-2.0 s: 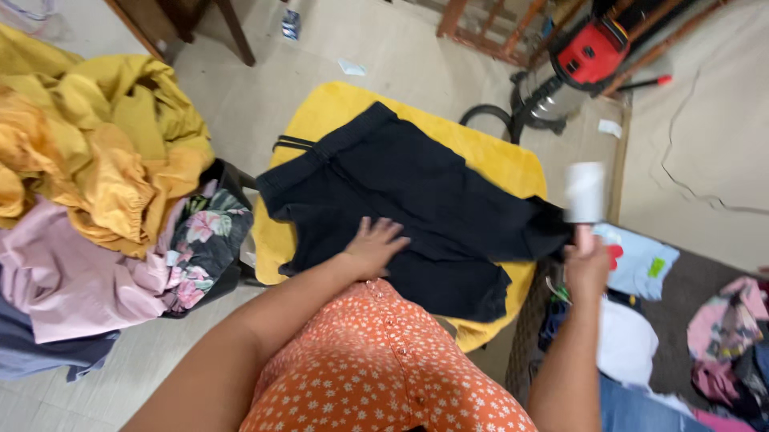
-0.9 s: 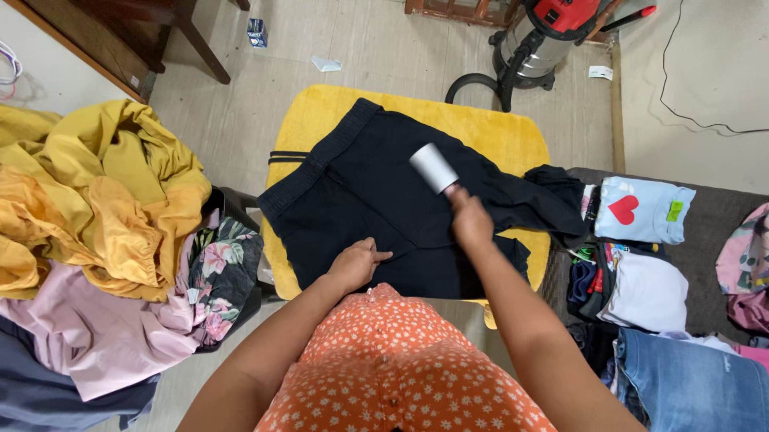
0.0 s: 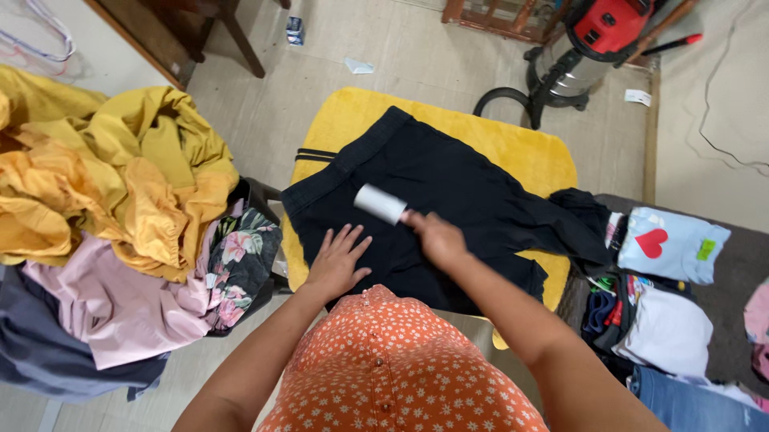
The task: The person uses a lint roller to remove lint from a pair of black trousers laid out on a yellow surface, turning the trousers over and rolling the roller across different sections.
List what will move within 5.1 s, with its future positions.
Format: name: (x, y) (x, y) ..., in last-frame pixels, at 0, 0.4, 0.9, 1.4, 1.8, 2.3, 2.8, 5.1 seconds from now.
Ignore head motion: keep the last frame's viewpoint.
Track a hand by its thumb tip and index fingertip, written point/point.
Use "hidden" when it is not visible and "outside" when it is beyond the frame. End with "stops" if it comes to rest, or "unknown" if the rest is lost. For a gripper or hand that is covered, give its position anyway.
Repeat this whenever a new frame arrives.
black trousers: (427, 214) (427, 214) (408, 204) (408, 213) (411, 217) (394, 222) (412, 222) (397, 162)
white lint roller with pink handle: (392, 210) (382, 184) (339, 251) (346, 215) (359, 209) (436, 224) (434, 218) (547, 224)
left hand: (367, 272)/(370, 239) (347, 277)/(336, 240) (328, 265)/(309, 254) (326, 273)/(312, 257) (327, 276)/(315, 260) (314, 284)/(312, 278) (366, 240)/(358, 233) (300, 221)/(314, 212)
right hand: (421, 229)/(407, 218) (399, 210)/(397, 197) (376, 255)/(360, 245) (370, 233)/(361, 222) (376, 229)/(375, 224) (446, 252)/(446, 238) (451, 246)/(448, 232) (580, 247)/(581, 238)

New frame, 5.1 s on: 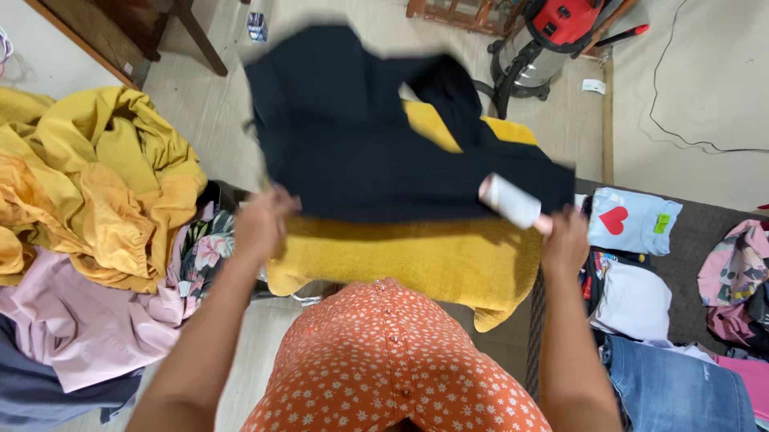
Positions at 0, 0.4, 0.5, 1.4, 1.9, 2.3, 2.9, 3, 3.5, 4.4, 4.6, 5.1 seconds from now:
black trousers: (379, 150) (383, 174) (382, 176) (388, 183) (379, 186) (378, 179) (377, 171) (376, 173) (356, 201) (356, 198) (356, 198) (354, 188)
white lint roller with pink handle: (520, 208) (495, 229) (468, 223) (352, 232) (332, 253) (452, 245) (444, 240) (383, 245) (433, 244) (424, 225) (430, 221) (520, 245)
left hand: (282, 212)/(296, 203) (298, 231)/(296, 222) (298, 227)/(286, 212) (295, 241)/(289, 228) (292, 228)/(277, 225) (298, 227)/(286, 234) (293, 231)/(296, 224) (289, 233)/(293, 224) (267, 265)/(254, 253) (292, 243)/(257, 205) (350, 220)/(351, 178) (413, 215)/(408, 198)
right hand: (551, 228)/(552, 220) (491, 257)/(506, 253) (469, 246)/(480, 245) (373, 254)/(375, 239) (356, 272)/(358, 269) (444, 268)/(444, 277) (440, 267)/(442, 271) (401, 273)/(409, 267) (433, 273)/(439, 267) (427, 249)/(430, 245) (430, 247)/(433, 248) (509, 274)/(518, 265)

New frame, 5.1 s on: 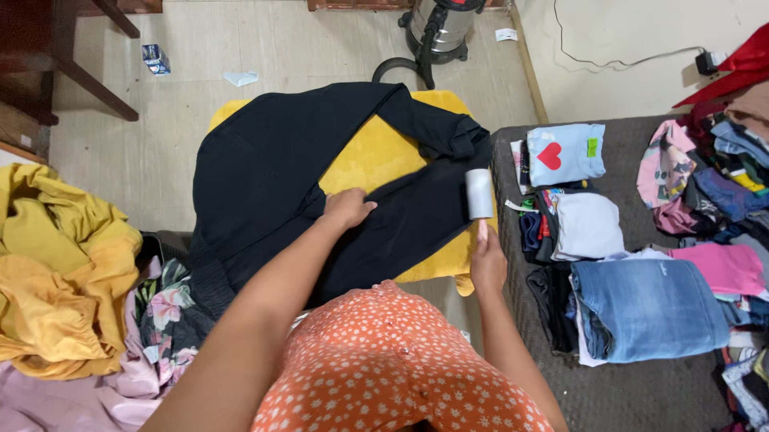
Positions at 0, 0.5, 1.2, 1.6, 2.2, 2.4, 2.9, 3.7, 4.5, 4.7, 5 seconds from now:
black trousers: (306, 198) (283, 192) (273, 197) (279, 201) (298, 218) (307, 210) (294, 213) (307, 208) (329, 205) (335, 207) (325, 216)
white lint roller with pink handle: (481, 206) (332, 255) (350, 233) (456, 139) (539, 116) (486, 141) (458, 194) (472, 145) (534, 56) (532, 30) (386, 165)
left hand: (372, 208)/(363, 192) (269, 249)/(257, 240) (219, 259)/(220, 256) (225, 265)/(215, 252) (266, 232)/(264, 225) (308, 239)/(303, 210) (314, 290)/(296, 223) (301, 225)/(295, 204) (214, 205)/(211, 208) (269, 245)/(266, 242) (295, 244)/(296, 226)
right hand: (479, 236)/(485, 225) (369, 265)/(365, 252) (371, 246)/(377, 246) (431, 170)/(445, 163) (515, 149)/(527, 144) (474, 173)/(486, 169) (461, 215)/(460, 215) (451, 174)/(457, 171) (493, 86)/(498, 87) (502, 75)/(510, 69) (410, 178)/(409, 173)

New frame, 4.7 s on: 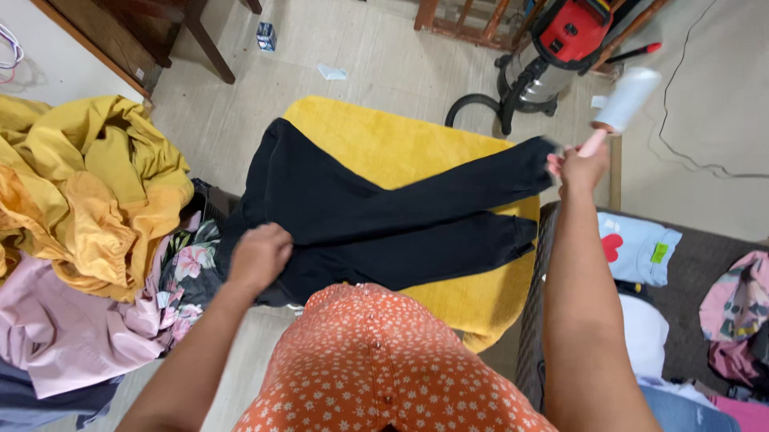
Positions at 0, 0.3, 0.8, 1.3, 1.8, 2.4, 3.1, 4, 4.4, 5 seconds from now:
black trousers: (361, 226) (349, 230) (349, 230) (349, 230) (349, 230) (349, 230) (349, 230) (316, 254) (353, 274) (333, 365)
white lint roller with pink handle: (615, 115) (417, 202) (468, 208) (460, 200) (406, 204) (313, 217) (377, 189) (459, 233) (420, 361) (420, 361)
left hand: (288, 243)/(286, 239) (312, 248)/(319, 232) (306, 247)/(313, 244) (306, 249)/(313, 246) (304, 249)/(313, 245) (304, 250)/(310, 248) (287, 270)/(288, 266) (245, 266)/(224, 249) (362, 353)/(363, 332) (282, 348)/(300, 339)
right hand: (569, 149)/(580, 147) (442, 222)/(443, 216) (471, 225)/(471, 224) (468, 216)/(468, 214) (425, 228)/(424, 222) (364, 238)/(358, 227) (414, 206)/(410, 190) (441, 249)/(454, 232) (373, 279)/(370, 267) (380, 365)/(391, 343)

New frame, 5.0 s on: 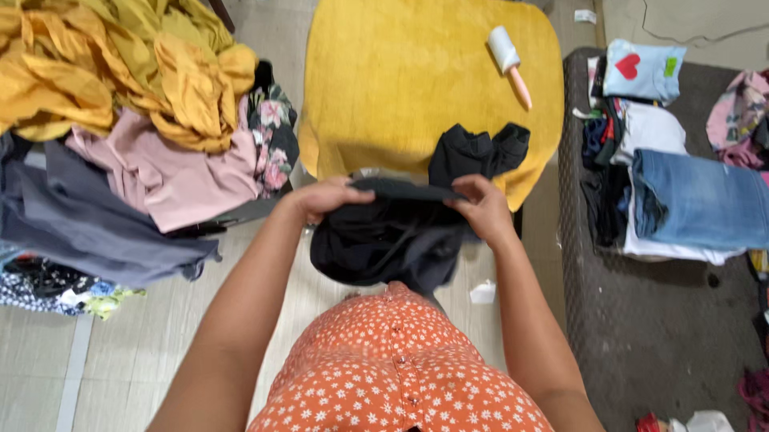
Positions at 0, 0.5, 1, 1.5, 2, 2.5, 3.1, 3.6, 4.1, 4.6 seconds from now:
black trousers: (396, 228) (410, 288) (424, 304) (418, 264) (415, 276) (436, 312) (383, 252) (356, 262) (381, 240) (372, 252)
left hand: (367, 189)/(376, 191) (473, 374)/(468, 367) (470, 421)/(459, 397) (438, 280)/(436, 272) (417, 260)/(415, 242) (439, 328)/(443, 320) (226, 215)/(231, 221) (369, 214)/(369, 218) (350, 256)/(354, 255) (333, 227)/(347, 195)
right hand: (448, 199)/(455, 183) (415, 241)/(423, 229) (419, 270)/(432, 260) (443, 254)/(444, 243) (434, 284)/(428, 272) (423, 364)/(418, 349) (533, 256)/(542, 244) (387, 277)/(404, 239) (412, 225)/(400, 223) (484, 231)/(480, 221)

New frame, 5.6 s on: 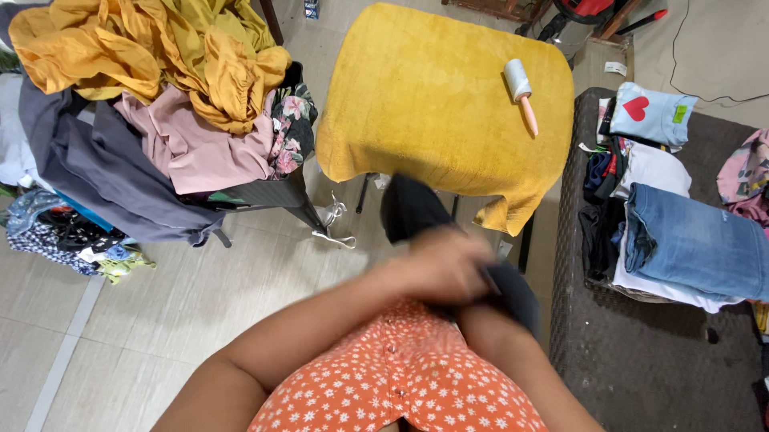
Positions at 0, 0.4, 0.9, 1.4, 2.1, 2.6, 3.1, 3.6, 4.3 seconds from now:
black trousers: (445, 246) (430, 242) (455, 223) (468, 263) (403, 242) (376, 226) (399, 182) (389, 78) (399, 34)
left hand: (476, 267)/(479, 257) (478, 265)/(482, 251) (461, 217)/(459, 206) (481, 265)/(479, 254) (241, 212)/(235, 218) (394, 187)/(400, 187) (354, 121)/(357, 110) (342, 16)/(347, 10) outside
right hand: (419, 203)/(412, 189) (433, 203)/(427, 186) (445, 213)/(445, 195) (451, 210)/(455, 191) (616, 253)/(637, 240) (403, 255)/(411, 216) (466, 184)/(473, 175) (513, 211)/(515, 205) (432, 174)/(429, 171)

